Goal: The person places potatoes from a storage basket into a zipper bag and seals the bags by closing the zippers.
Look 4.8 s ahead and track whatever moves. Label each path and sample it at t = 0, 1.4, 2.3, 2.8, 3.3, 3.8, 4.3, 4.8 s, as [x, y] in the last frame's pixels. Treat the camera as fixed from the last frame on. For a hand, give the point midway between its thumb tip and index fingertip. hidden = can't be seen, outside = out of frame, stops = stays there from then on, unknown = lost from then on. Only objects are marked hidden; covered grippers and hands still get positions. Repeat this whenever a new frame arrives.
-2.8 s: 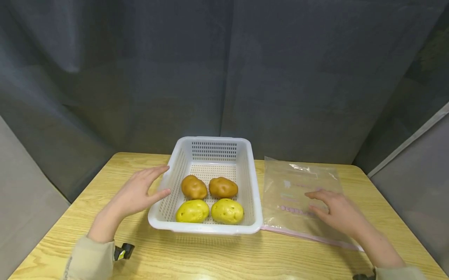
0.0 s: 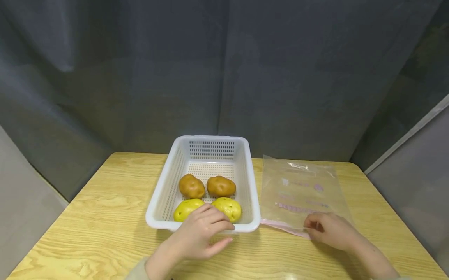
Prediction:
clear zipper bag with pink seal: [304, 199] [311, 202] [313, 201] [312, 201] [312, 202] [313, 202] [315, 199] [318, 194]
left hand: [239, 233] [281, 258] [302, 242] [297, 214] [296, 209] [295, 210] stops
right hand: [310, 227] [310, 213] [309, 205] [306, 201] [304, 199] [310, 191] [316, 180] [324, 171]

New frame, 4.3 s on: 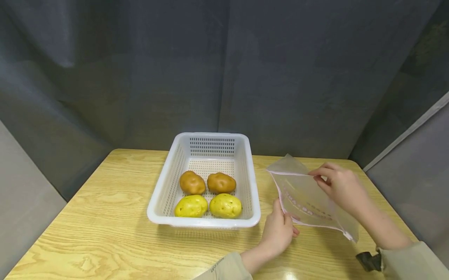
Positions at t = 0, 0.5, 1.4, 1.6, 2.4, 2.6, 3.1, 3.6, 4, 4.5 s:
left hand: [293, 205] [292, 205] [295, 203] [294, 203] [304, 224] [305, 226] [293, 215] [276, 202] [264, 198] [250, 194]
right hand: [316, 177] [324, 168] [323, 165] [322, 165] [321, 165] stops

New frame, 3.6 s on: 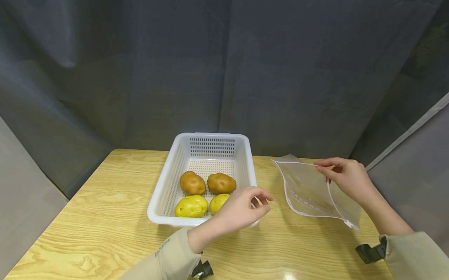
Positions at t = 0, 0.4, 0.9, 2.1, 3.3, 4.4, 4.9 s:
left hand: [276, 202] [264, 198] [251, 194] [241, 198] [240, 205] [239, 204] [241, 199]

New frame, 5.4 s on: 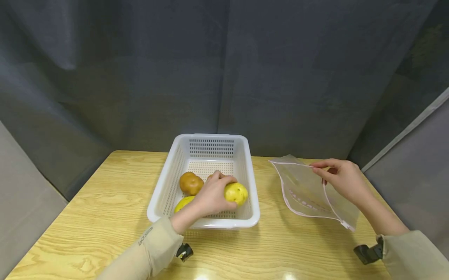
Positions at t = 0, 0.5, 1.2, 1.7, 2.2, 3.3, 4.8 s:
yellow potato with dark spots: [232, 194] [236, 188] [250, 184] [266, 184] [279, 185] [297, 186] [296, 200]
left hand: [243, 192] [247, 187] [260, 182] [275, 183] [286, 182] [304, 183] [304, 197]

